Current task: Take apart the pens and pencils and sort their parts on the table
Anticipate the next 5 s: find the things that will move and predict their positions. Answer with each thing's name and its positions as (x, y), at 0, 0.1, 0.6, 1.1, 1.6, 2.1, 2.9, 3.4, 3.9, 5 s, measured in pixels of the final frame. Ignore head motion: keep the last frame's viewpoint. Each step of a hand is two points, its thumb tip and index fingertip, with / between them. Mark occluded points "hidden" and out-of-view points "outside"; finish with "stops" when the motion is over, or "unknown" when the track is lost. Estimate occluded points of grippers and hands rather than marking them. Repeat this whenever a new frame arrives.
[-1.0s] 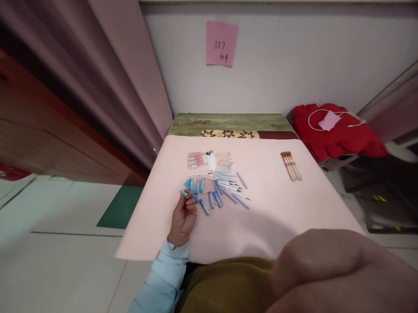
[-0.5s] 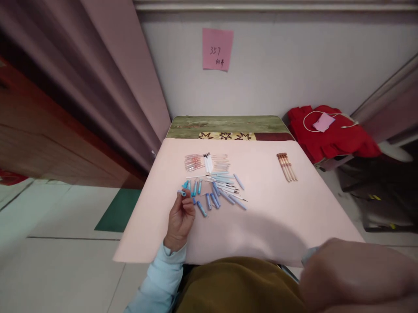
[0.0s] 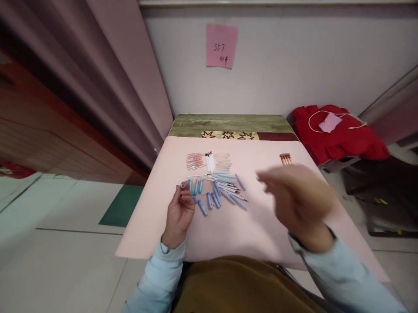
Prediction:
light blue pen cap: (183, 186) (184, 186) (193, 187) (201, 186) (214, 189) (215, 181) (205, 176) (206, 178) (215, 172) (217, 174)
light blue pen body: hidden hidden hidden (243, 197) (247, 195) (239, 193) (240, 191) (241, 192) (237, 186) (242, 180)
left hand: (180, 189)/(184, 184) (180, 189)/(184, 185) (190, 190)/(193, 186) (197, 187)/(202, 184) (210, 188)/(213, 187) (210, 182)/(212, 180) (199, 178)/(201, 175) (201, 179)/(203, 176) (211, 173)/(213, 172) (224, 172)/(225, 174)

